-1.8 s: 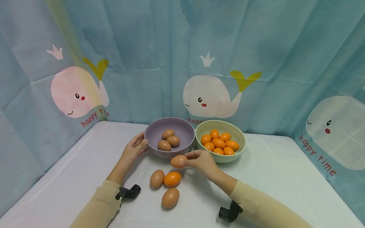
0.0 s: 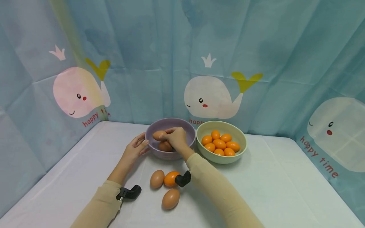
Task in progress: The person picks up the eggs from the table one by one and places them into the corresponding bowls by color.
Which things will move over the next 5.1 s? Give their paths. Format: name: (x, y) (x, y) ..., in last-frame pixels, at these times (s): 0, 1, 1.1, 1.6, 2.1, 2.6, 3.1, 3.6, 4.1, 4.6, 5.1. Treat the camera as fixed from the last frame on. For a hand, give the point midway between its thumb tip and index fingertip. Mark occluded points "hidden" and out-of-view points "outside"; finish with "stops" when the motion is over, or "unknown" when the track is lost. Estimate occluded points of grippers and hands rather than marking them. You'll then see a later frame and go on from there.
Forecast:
brown egg: (160, 136) (159, 144) stops
right hand: (157, 135) (156, 144) (157, 144) (158, 140) (169, 148) (173, 159) (174, 168) (173, 174) (171, 177) (168, 178) (173, 173)

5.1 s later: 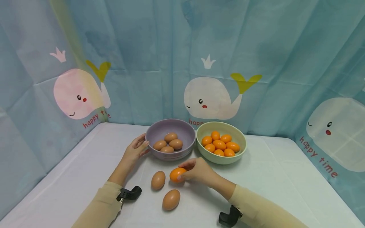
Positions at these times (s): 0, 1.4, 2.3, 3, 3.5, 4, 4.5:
orange egg: (178, 175) (213, 140) (216, 136) stops
right hand: (174, 174) (211, 139) (213, 134) (212, 134) (212, 133) (217, 129) (205, 140)

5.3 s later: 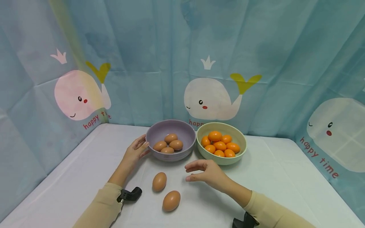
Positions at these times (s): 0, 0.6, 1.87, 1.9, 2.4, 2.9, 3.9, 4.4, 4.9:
brown egg: (171, 201) (171, 201) (170, 200) (170, 200) (171, 192) (172, 160) (170, 140) stops
right hand: (182, 175) (175, 193) (167, 201) (167, 201) (167, 192) (169, 160) (166, 138) (164, 141) (164, 141)

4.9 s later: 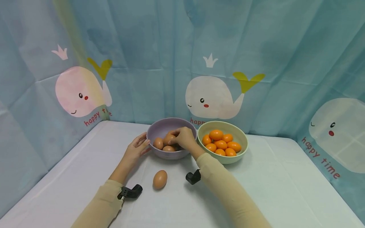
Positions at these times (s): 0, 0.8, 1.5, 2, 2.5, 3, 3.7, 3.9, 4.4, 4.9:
brown egg: (160, 179) (160, 179) (160, 179) (160, 179) (160, 179) (160, 180) (160, 179) (160, 179) (160, 172) (162, 142)
right hand: (165, 139) (167, 141) (175, 153) (168, 168) (159, 177) (153, 180) (154, 180) (154, 180) (154, 172) (156, 142)

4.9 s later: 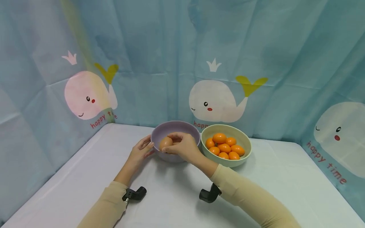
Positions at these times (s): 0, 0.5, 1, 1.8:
brown egg: (166, 144) (164, 136) (163, 133) (162, 138)
right hand: (160, 144) (158, 134) (158, 132) (156, 137)

